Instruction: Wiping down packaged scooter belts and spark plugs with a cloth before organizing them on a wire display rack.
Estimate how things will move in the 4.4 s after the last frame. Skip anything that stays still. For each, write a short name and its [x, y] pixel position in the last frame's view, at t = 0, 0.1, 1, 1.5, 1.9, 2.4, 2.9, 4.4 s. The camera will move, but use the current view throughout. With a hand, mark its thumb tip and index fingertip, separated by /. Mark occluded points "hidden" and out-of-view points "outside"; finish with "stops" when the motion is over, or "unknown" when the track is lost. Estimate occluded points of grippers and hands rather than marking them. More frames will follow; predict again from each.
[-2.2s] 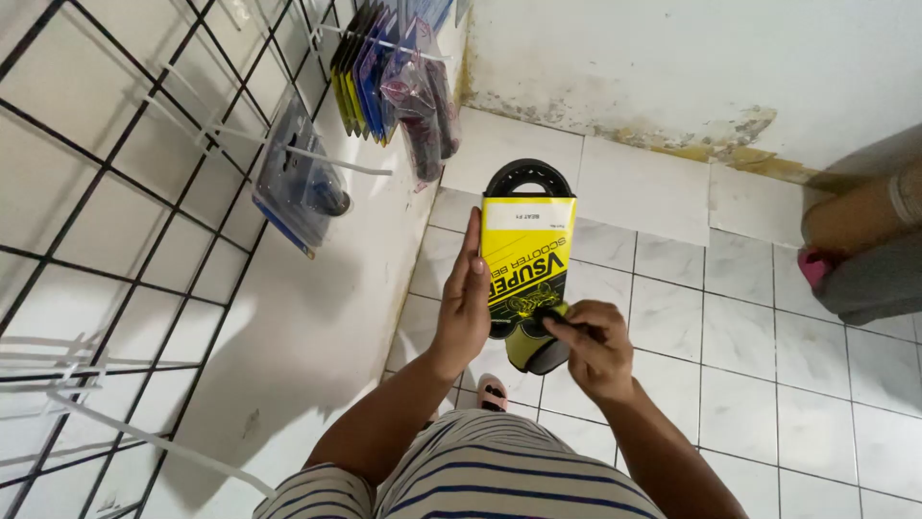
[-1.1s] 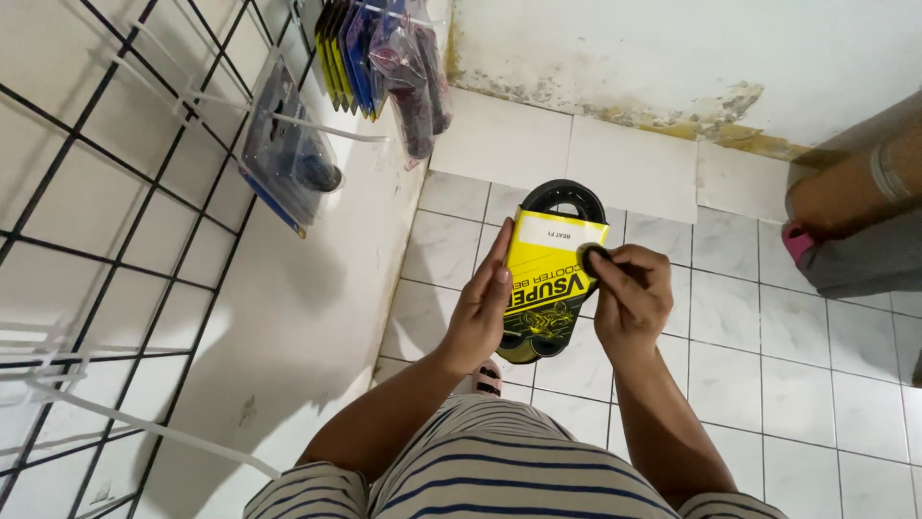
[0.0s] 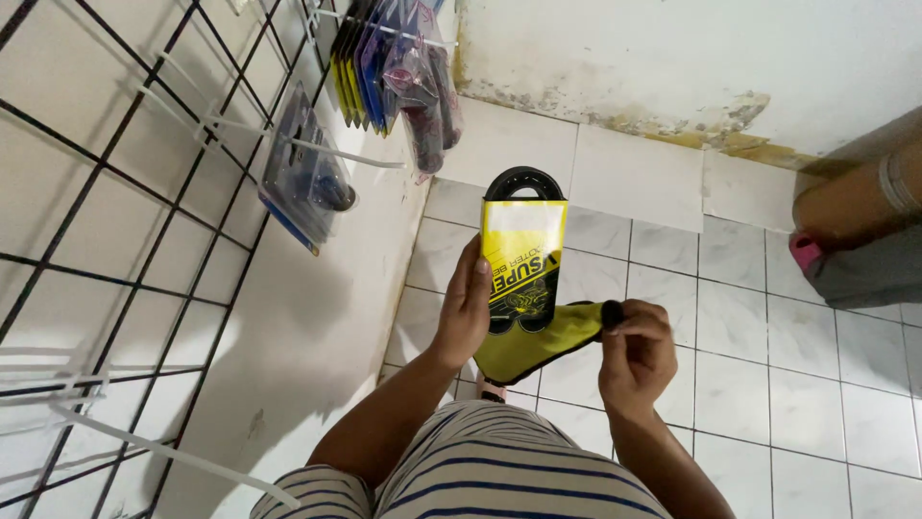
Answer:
yellow packaged scooter belt: [521, 251] [536, 255] [537, 257] [550, 259] [550, 261] [547, 263] [555, 280] [547, 268]
yellow and grey cloth: [536, 342] [521, 355] [528, 365] [538, 323] [535, 366] [532, 357] [552, 364] [532, 366]
left hand: [484, 266]/[492, 227] [497, 268]/[507, 227] [500, 269]/[507, 234] [513, 272]/[518, 237] [513, 273]/[518, 238] [510, 275]/[516, 241] [518, 286]/[528, 253] [506, 277]/[516, 239]
right hand: [608, 321]/[610, 330] [567, 326]/[560, 326] [551, 342]/[529, 341] [536, 344]/[513, 344] [545, 342]/[522, 341] [538, 343]/[510, 345] [584, 286]/[557, 278] [544, 313]/[523, 303]

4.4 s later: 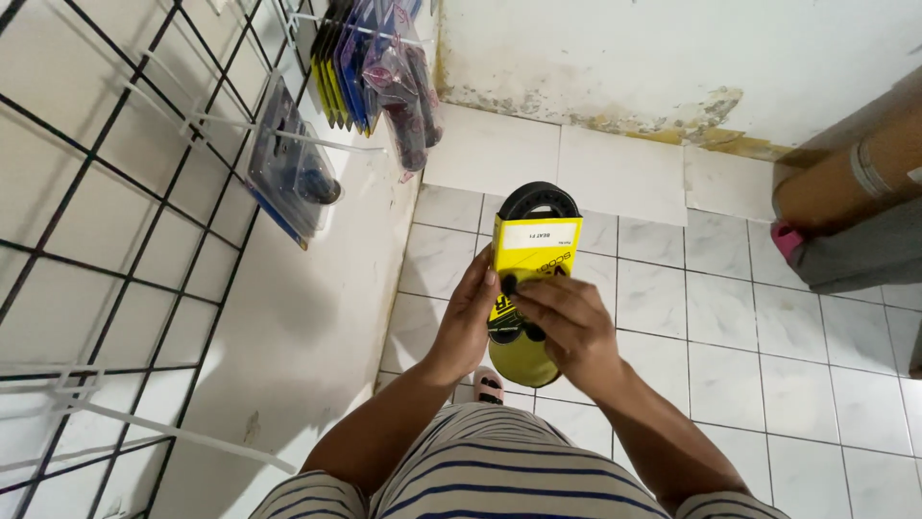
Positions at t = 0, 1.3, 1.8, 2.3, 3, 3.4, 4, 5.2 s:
yellow packaged scooter belt: [534, 264] [541, 276] [520, 261] [530, 270] [517, 265] [552, 291] [514, 261] [529, 171]
yellow and grey cloth: [524, 360] [532, 354] [544, 356] [553, 286] [531, 353] [608, 245] [499, 371] [549, 291]
left hand: [495, 273]/[503, 237] [501, 286]/[509, 251] [475, 269]/[493, 234] [483, 278]/[503, 242] [471, 276]/[489, 237] [506, 300]/[518, 259] [474, 273]/[483, 236] [493, 251]/[482, 178]
right hand: [534, 308]/[512, 299] [580, 270]/[556, 266] [558, 328]/[536, 324] [571, 303]/[551, 304] [554, 337]/[540, 339] [610, 274]/[611, 233] [537, 315]/[531, 289] [554, 244]/[553, 209]

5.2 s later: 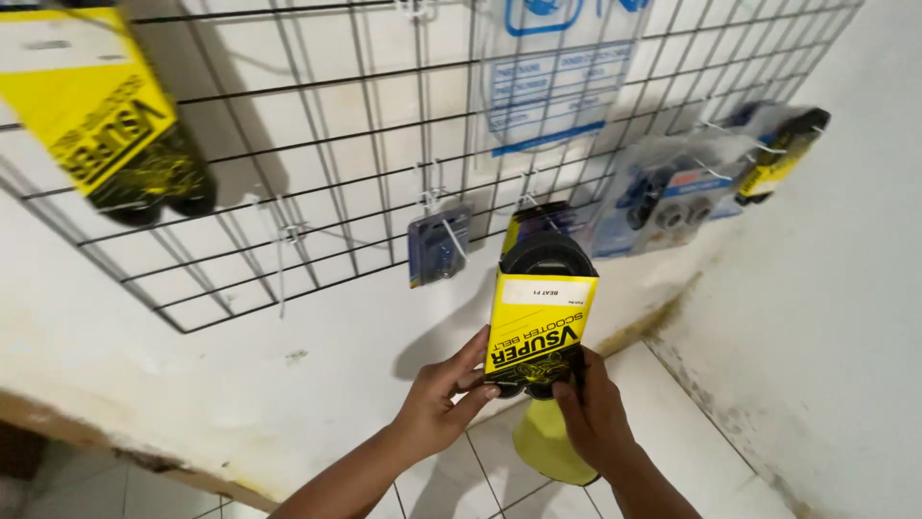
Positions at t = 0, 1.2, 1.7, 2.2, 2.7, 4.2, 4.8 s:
yellow packaged scooter belt: [540, 317] [547, 190] [543, 138] [535, 174] [538, 182] [543, 194] [539, 186]
yellow and grey cloth: [553, 440] [569, 408] [578, 384] [582, 404] [586, 411] [574, 408] [573, 401]
left hand: [492, 393]/[487, 325] [500, 278]/[488, 202] [503, 216]/[492, 149] [502, 237]/[494, 179] [507, 240]/[498, 187] [517, 243]/[510, 197] [515, 238]/[505, 190]
right hand: [563, 390]/[567, 352] [570, 266]/[573, 246] [562, 204]/[568, 198] [554, 223]/[560, 221] [557, 228]/[563, 229] [558, 240]/[563, 241] [554, 232]/[562, 240]

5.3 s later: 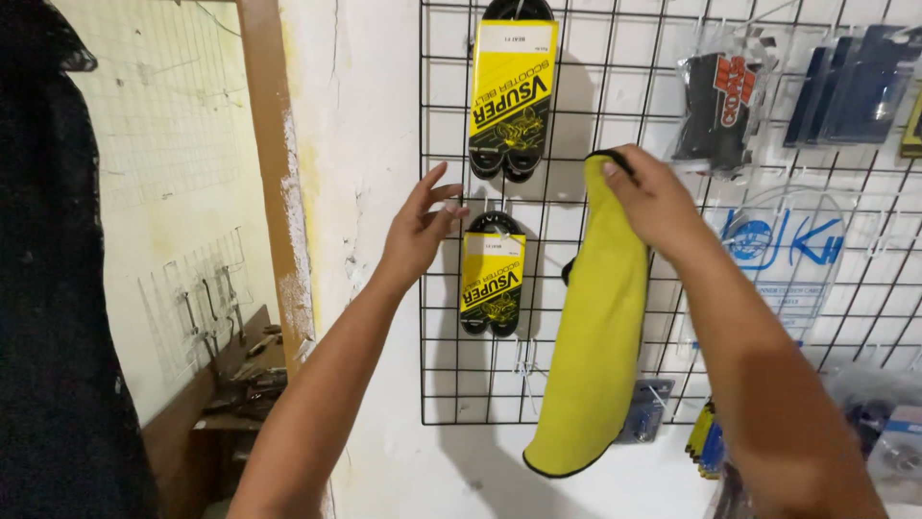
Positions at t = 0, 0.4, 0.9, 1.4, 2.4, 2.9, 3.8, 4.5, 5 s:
yellow and grey cloth: [594, 324] [735, 338] [661, 483] [519, 395] [573, 420] [585, 416] [578, 461] [565, 383] [531, 431]
dark blue blister pack: [644, 411] [644, 411] [644, 411] [644, 411] [569, 333] [595, 353] [552, 346] [563, 330] [546, 333]
left hand: [451, 207]/[444, 164] [338, 243]/[312, 200] [345, 471]/[333, 453] [485, 352]/[445, 313] [559, 417]/[536, 360] [583, 433]/[554, 377] [517, 337]/[554, 315] [529, 315]/[567, 291] [494, 319]/[551, 292]
right hand: [606, 172]/[593, 161] [824, 172]/[824, 125] [653, 426]/[641, 405] [512, 325]/[517, 288] [591, 366]/[593, 329] [603, 369]/[606, 334] [611, 424]/[615, 420] [539, 410]/[536, 387] [544, 420]/[531, 386]

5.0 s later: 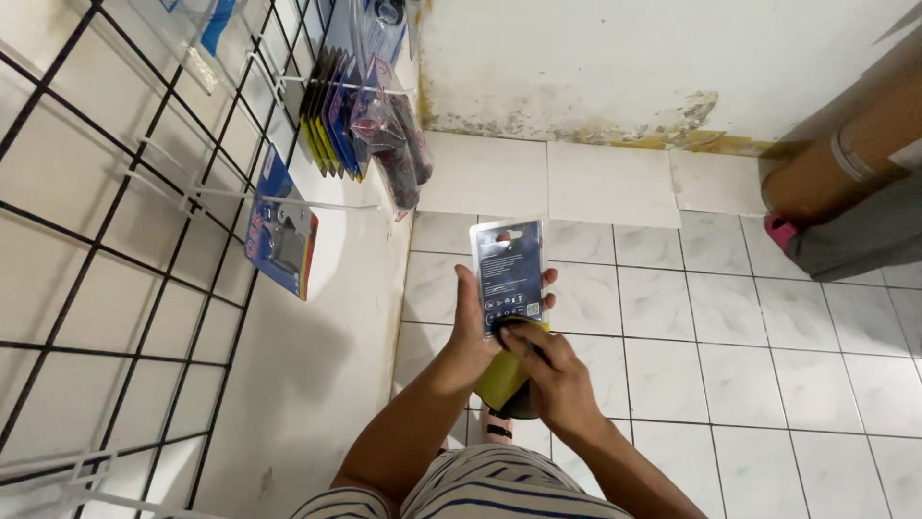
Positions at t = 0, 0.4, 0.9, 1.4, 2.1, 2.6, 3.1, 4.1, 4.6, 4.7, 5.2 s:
yellow and grey cloth: [510, 378] [518, 345] [499, 388] [505, 392] [509, 388] [511, 385] [524, 391] [526, 396] [527, 359] [529, 382] [540, 327]
dark blue blister pack: [510, 275] [514, 283] [506, 285] [509, 283] [488, 288] [484, 290] [487, 300] [514, 306] [490, 290] [496, 294] [506, 303]
left hand: [457, 271]/[513, 235] [469, 265]/[510, 246] [466, 265]/[508, 248] [472, 264]/[511, 249] [459, 271]/[491, 255] [451, 274]/[498, 251] [455, 280]/[488, 282] [472, 280]/[511, 282] [452, 270]/[483, 267] [457, 271]/[496, 263] [465, 281]/[503, 278]
right hand: [521, 365]/[504, 334] [510, 380]/[486, 351] [510, 397]/[482, 353] [518, 395]/[483, 355] [550, 387]/[519, 345] [551, 378]/[521, 339] [553, 377]/[526, 344] [566, 330]/[542, 307] [545, 366]/[525, 339] [548, 365]/[530, 338] [554, 337]/[533, 306]

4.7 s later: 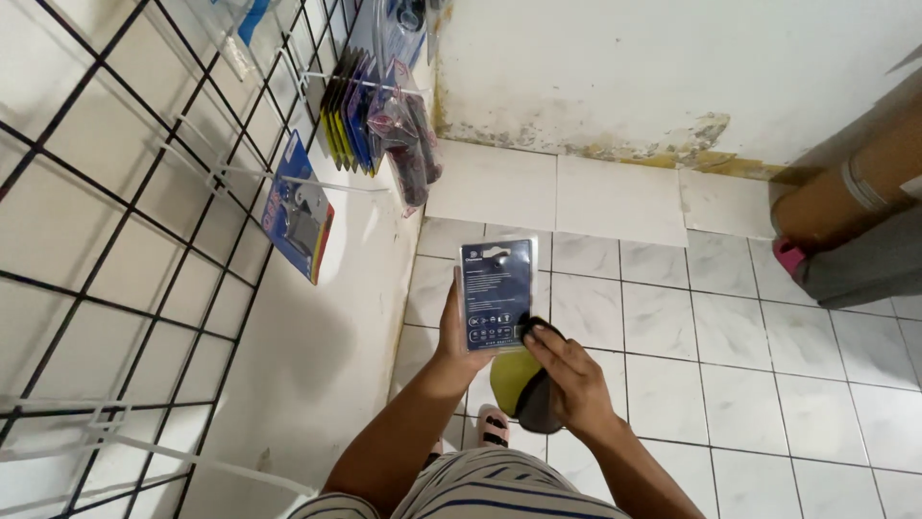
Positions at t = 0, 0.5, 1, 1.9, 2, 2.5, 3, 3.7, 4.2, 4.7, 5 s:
yellow and grey cloth: [526, 383] [540, 329] [514, 401] [545, 374] [527, 370] [555, 354] [528, 368] [557, 370] [535, 366] [541, 364] [531, 358]
dark blue blister pack: [497, 294] [507, 303] [515, 323] [518, 277] [512, 276] [522, 297] [512, 297] [497, 278] [518, 304] [518, 300] [513, 288]
left hand: [460, 270]/[499, 265] [468, 280]/[505, 279] [478, 294]/[517, 302] [506, 303]/[470, 253] [501, 296]/[463, 252] [507, 312]/[476, 263] [499, 310]/[470, 258] [486, 295]/[446, 247] [503, 318]/[477, 265] [505, 313]/[480, 263] [502, 302]/[476, 254]
right hand: [545, 368]/[529, 340] [553, 340]/[533, 307] [564, 337]/[543, 305] [567, 297]/[577, 292] [566, 305]/[575, 295] [579, 285]/[588, 277] [571, 296]/[580, 289] [568, 314]/[582, 297] [569, 294]/[587, 279] [566, 291]/[578, 283] [547, 302]/[553, 290]

